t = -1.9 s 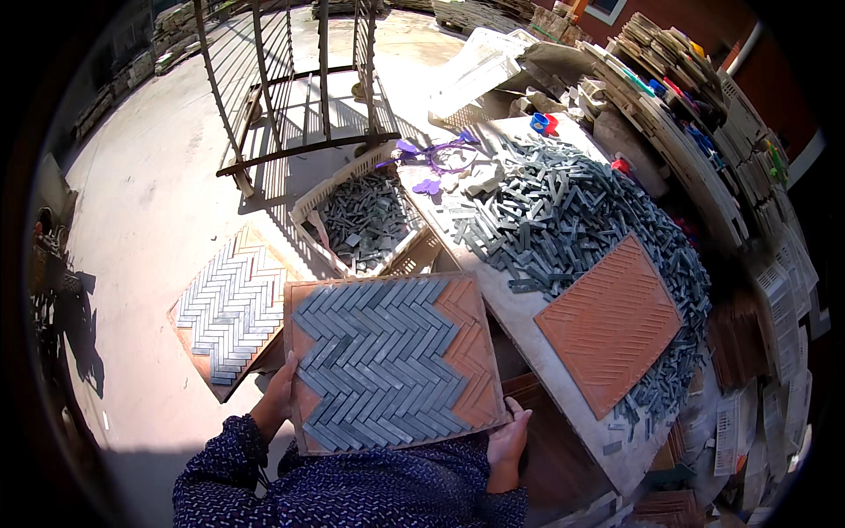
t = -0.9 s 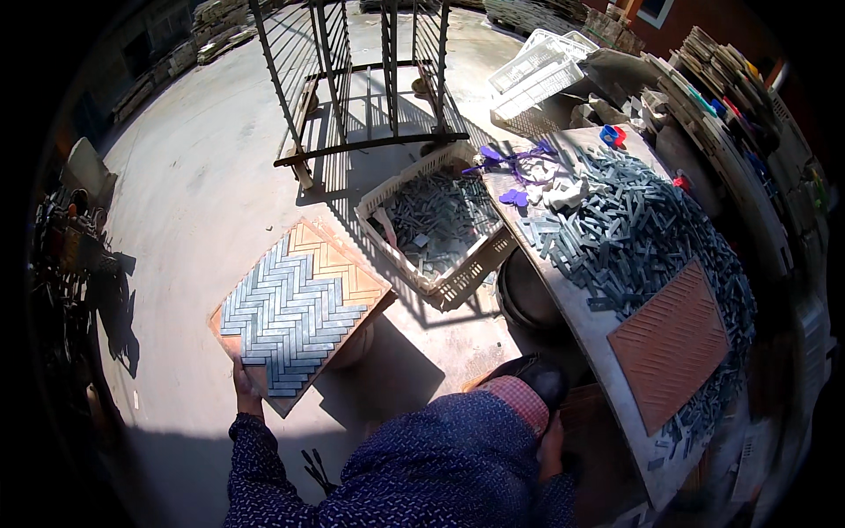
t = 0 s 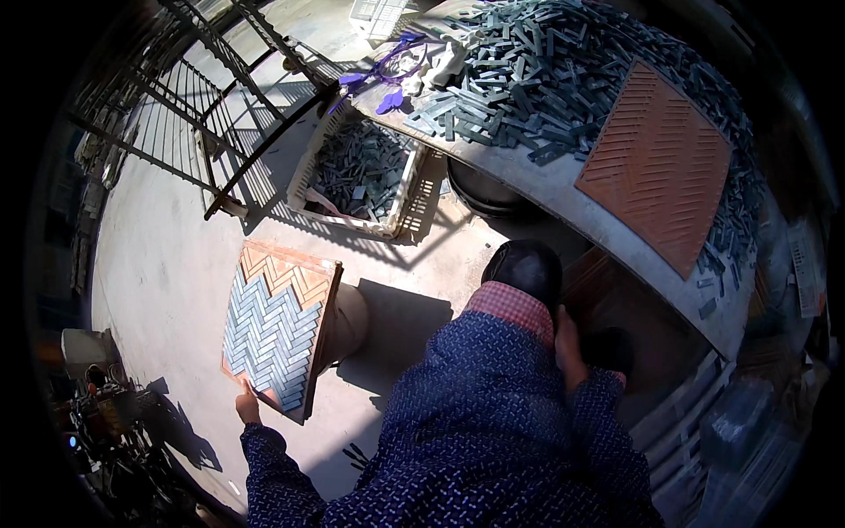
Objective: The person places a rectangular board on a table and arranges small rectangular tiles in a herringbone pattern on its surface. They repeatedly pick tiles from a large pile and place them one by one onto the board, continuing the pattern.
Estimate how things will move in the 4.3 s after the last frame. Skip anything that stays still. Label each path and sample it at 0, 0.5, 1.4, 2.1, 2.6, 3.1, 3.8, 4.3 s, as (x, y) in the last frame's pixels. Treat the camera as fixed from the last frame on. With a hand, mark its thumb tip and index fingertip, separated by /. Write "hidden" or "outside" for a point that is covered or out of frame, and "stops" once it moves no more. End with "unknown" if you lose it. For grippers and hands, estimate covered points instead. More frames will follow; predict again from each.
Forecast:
orange board filled with herringbone tiles: (277, 327) (283, 312) (285, 313) (270, 322) (291, 316) (293, 310) (283, 287) (283, 287)
orange grooved herringbone template board: (657, 164) (657, 164) (657, 164) (657, 164) (657, 164) (657, 164) (666, 154) (709, 151)
left hand: (250, 373)/(247, 378) (322, 320)/(293, 286) (327, 298)/(301, 258) (346, 285)/(322, 258) (290, 408)/(295, 399) (295, 395)/(300, 388) (291, 305)/(274, 295) (397, 275)/(401, 258)
right hand: (564, 305)/(551, 310) (564, 304)/(549, 306) (577, 298)/(565, 296) (595, 293)/(579, 292) (589, 300)/(574, 298) (647, 269)/(628, 261) (656, 232)/(635, 227) (698, 205)/(685, 206)

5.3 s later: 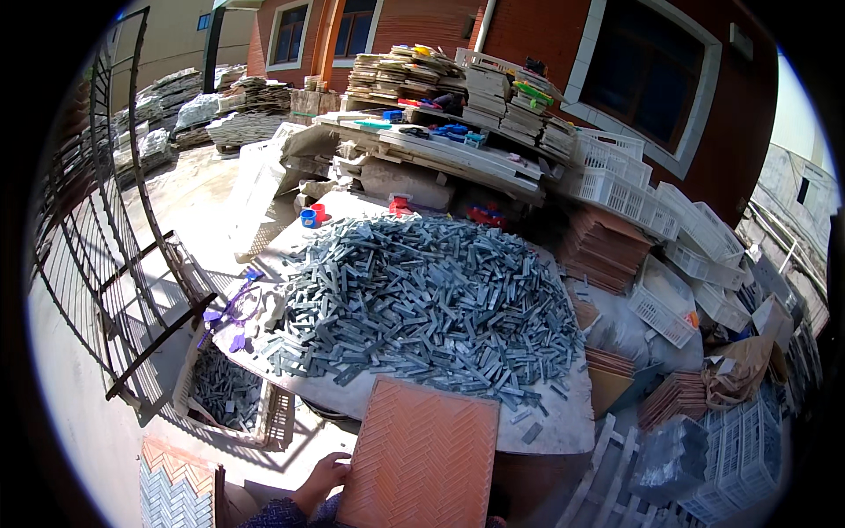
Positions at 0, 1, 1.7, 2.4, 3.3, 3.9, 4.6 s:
orange grooved herringbone template board: (422, 458) (437, 442) (433, 443) (436, 448) (430, 452) (424, 461) (424, 461)
left hand: (349, 459)/(348, 450) (366, 285)/(365, 277) (339, 281)/(329, 281) (432, 330)/(428, 310) (376, 337)/(367, 317) (354, 340)/(330, 327) (414, 323)/(404, 305)
right hand: (443, 509)/(439, 510) (506, 507)/(514, 500) (517, 496)/(525, 487) (538, 473)/(545, 462) (545, 469)/(551, 458) (404, 315)/(425, 287) (402, 308)/(403, 282)

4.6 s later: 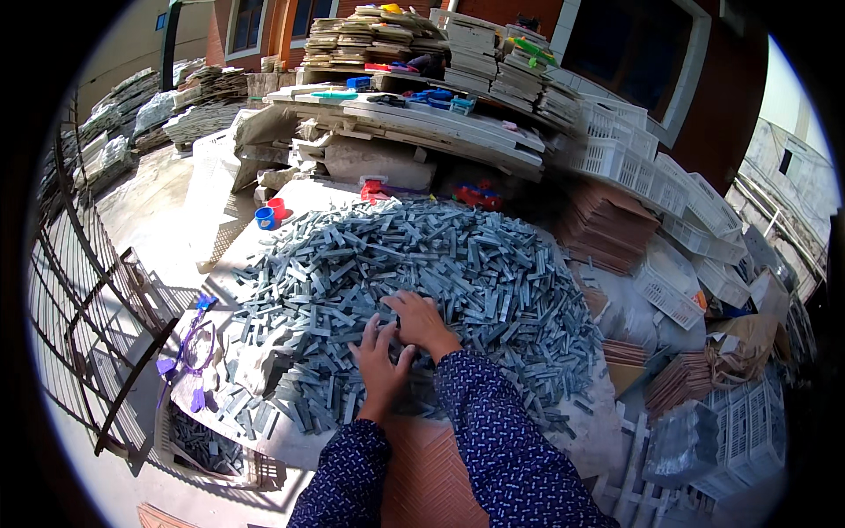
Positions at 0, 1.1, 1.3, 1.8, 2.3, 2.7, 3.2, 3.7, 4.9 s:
handful of gray tiles: (403, 343) (445, 416) (447, 446) (426, 463) (426, 463) hidden hidden hidden hidden
handful of gray tiles: hidden hidden hidden (402, 381) (422, 412) (421, 474) (430, 471) (441, 499) (431, 499)
left hand: (407, 349)/(391, 326) (441, 422)/(438, 402) (428, 435)/(428, 416) (396, 378)/(380, 360) (409, 399)/(413, 393) (422, 467)/(428, 461) (404, 460)/(401, 444) outside/(437, 514) outside
right hand: (388, 327)/(386, 294) (438, 418)/(445, 390) (457, 449)/(458, 415) (406, 379)/(420, 357) (412, 424)/(426, 391) (420, 491)/(430, 467) (442, 492)/(463, 467) outside (483, 449)/(496, 445)

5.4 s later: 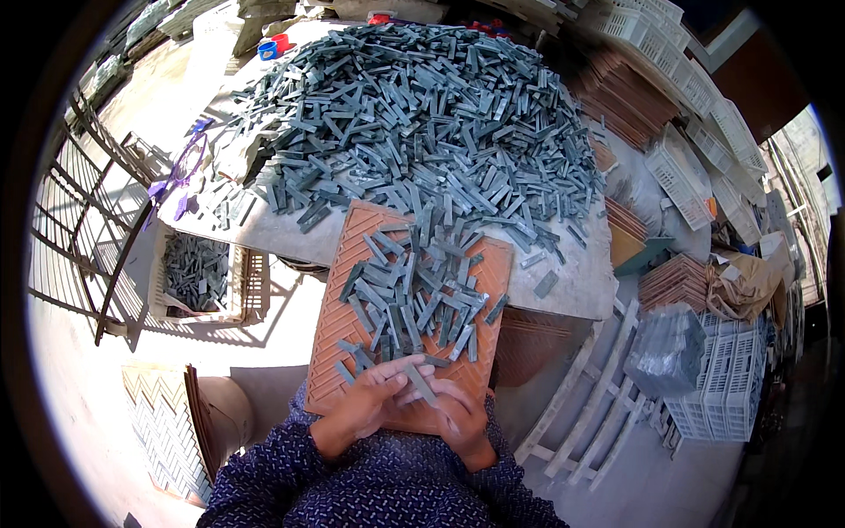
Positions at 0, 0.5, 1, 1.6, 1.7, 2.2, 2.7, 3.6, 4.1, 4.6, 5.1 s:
small gray rectangular tile: (420, 383) (423, 383) (418, 394) (420, 381) (421, 379) (424, 393) (427, 399) (423, 408) (460, 419) (458, 418) (460, 407)
left hand: (405, 372)/(422, 357) (412, 376)/(422, 365) (415, 384)/(423, 375) (407, 374)/(421, 361) (410, 377)/(423, 363) (419, 396)/(430, 378) (412, 395)/(419, 393) (410, 399)/(406, 409) (351, 366)/(351, 375) (363, 378)/(363, 384) (377, 390)/(377, 396)
right hand: (435, 398)/(435, 397) (428, 404)/(433, 388) (428, 403)/(431, 393) (439, 397)/(441, 387) (442, 396)/(445, 385) (444, 395)/(449, 381) (432, 402)/(434, 392) (425, 412)/(426, 398) (456, 425)/(466, 416) (458, 426)/(467, 415) (455, 414)/(464, 406)

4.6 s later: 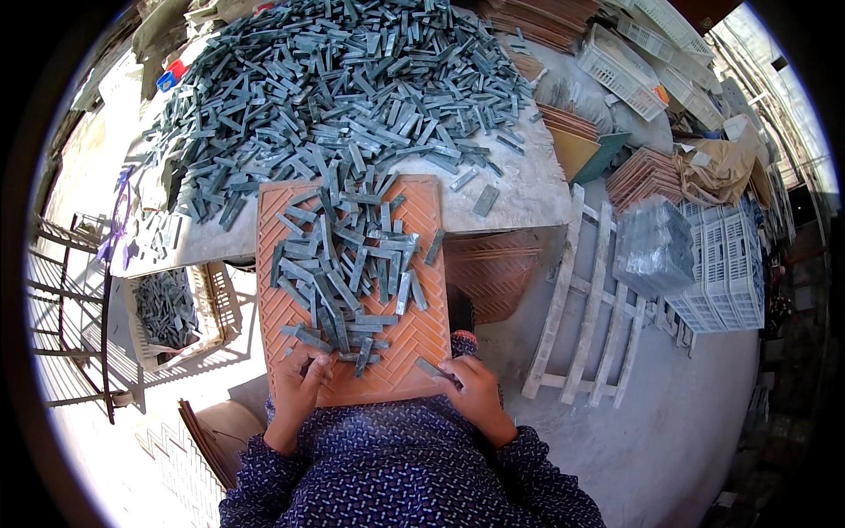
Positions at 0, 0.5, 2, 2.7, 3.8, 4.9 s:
handful of gray tiles: (337, 276) (337, 276) (332, 257) (331, 264) stops
small gray rectangular tile: hidden hidden (429, 275) (435, 317) (429, 348) (425, 345)
small gray rectangular tile: hidden hidden hidden (354, 327) (391, 350) (399, 355)
left hand: (322, 356)/(326, 362) (340, 365)/(343, 371) (366, 317)/(367, 300) (356, 345)/(359, 323) (377, 362)/(385, 344) (392, 371)/(390, 363)
right hand: (439, 379)/(445, 365) (432, 367)/(439, 357) (426, 273)/(429, 260) (435, 327)/(437, 314) (444, 348)/(446, 340) (429, 351)/(429, 341)

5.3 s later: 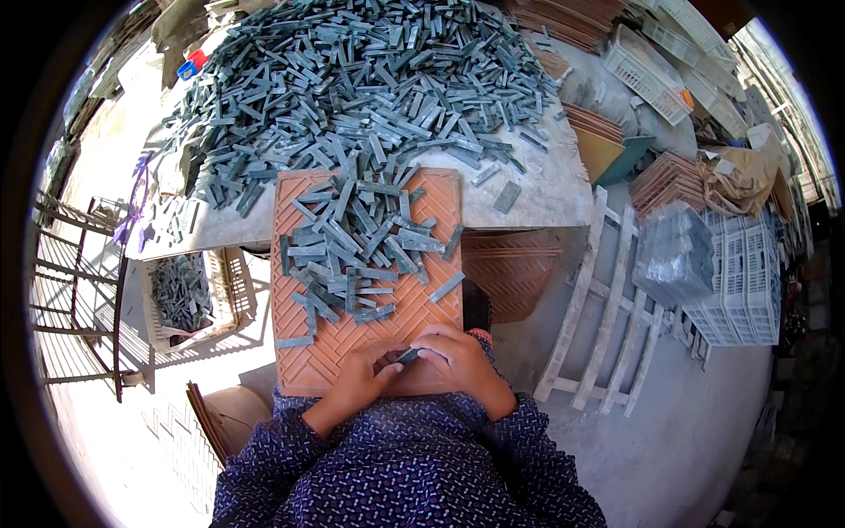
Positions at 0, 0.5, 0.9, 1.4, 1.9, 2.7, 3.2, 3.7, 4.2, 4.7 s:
small gray rectangular tile: (446, 286) (445, 287) (443, 301) (441, 330) stops
small gray rectangular tile: (375, 313) (375, 313) (375, 313) (382, 314) (415, 337) (418, 332) (413, 340) stops
small gray rectangular tile: hidden hidden (421, 270) (421, 270) (421, 270) (423, 270) (448, 311) (444, 316) (448, 311) (457, 307)
left hand: (401, 364)/(405, 349) (404, 373)/(406, 347) (409, 373)/(411, 345) (372, 327)/(378, 305) (405, 356)/(408, 334) (399, 363)/(406, 339) (365, 321)/(373, 299) (363, 321)/(372, 301) (369, 317)/(372, 303) (382, 322)/(384, 305)
right hand: (421, 355)/(416, 345) (456, 314)/(451, 299) (454, 306)/(450, 294) (448, 332)/(451, 327) (442, 326)/(444, 317) (427, 294)/(435, 272) (461, 323)/(459, 312) (452, 329)/(455, 316) (449, 320)/(450, 315) (463, 316)/(454, 316)

